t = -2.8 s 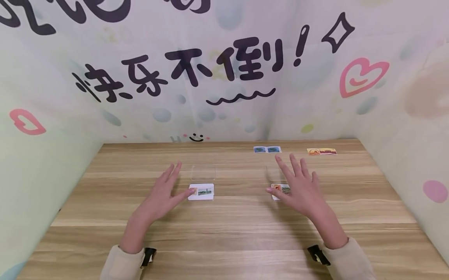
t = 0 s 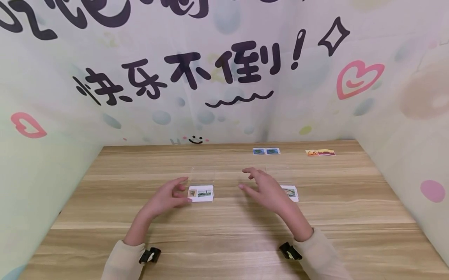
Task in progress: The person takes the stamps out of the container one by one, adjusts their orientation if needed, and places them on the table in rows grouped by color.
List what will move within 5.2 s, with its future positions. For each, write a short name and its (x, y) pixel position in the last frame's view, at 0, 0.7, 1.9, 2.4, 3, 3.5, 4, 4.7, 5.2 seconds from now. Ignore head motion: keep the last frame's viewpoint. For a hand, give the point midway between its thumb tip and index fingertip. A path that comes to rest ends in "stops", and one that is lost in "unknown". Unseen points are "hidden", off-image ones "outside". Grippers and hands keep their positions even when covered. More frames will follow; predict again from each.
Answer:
right hand: (241, 178) (231, 180) (220, 183) (216, 186) (214, 186) (213, 187) stops

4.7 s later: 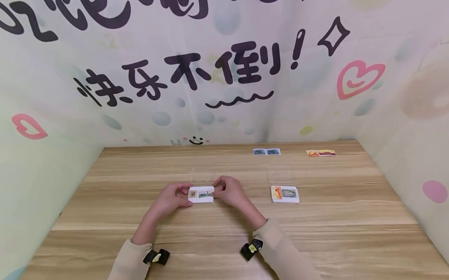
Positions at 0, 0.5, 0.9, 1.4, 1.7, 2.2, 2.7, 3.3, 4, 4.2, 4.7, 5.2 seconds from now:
green and white landscape stamp: (206, 194) (207, 193) (208, 193) (208, 192) (208, 192) (208, 193) (208, 193) (210, 192) (210, 191) (211, 190) (213, 188) (215, 185)
right hand: (212, 190) (214, 190) (214, 191) (214, 190) (214, 190) (214, 188) (213, 188) (215, 187) (216, 186) (216, 185) (217, 184) (220, 182)

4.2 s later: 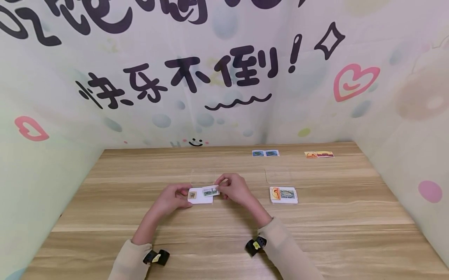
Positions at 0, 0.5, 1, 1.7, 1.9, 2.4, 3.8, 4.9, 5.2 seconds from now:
green and white landscape stamp: (210, 191) (212, 189) (214, 186) (216, 185) (217, 184) (218, 183) (222, 180) (225, 177) (226, 176)
right hand: (215, 186) (217, 185) (219, 183) (221, 182) (221, 181) (223, 179) (227, 177) (230, 175) (232, 174)

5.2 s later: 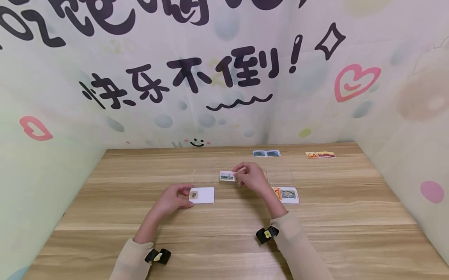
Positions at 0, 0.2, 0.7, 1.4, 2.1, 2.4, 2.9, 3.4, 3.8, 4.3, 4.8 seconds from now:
green and white landscape stamp: (227, 176) (228, 176) (230, 174) (233, 173) (235, 172) (237, 171) (237, 171) (240, 170) (241, 168) (243, 167) (244, 165)
right hand: (233, 174) (234, 173) (237, 172) (239, 170) (242, 170) (243, 169) (243, 169) (246, 168) (248, 166) (249, 165) (250, 163)

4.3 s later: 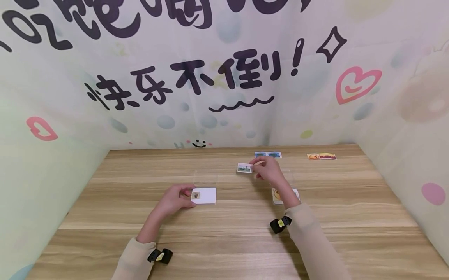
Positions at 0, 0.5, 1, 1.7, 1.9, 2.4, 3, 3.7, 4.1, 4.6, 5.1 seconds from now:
green and white landscape stamp: (245, 168) (245, 166) (246, 164) (246, 162) (246, 160) (247, 160) (247, 158) (249, 157) stops
right hand: (251, 166) (251, 164) (252, 163) (252, 160) (252, 158) (253, 157) (253, 156) (254, 154) stops

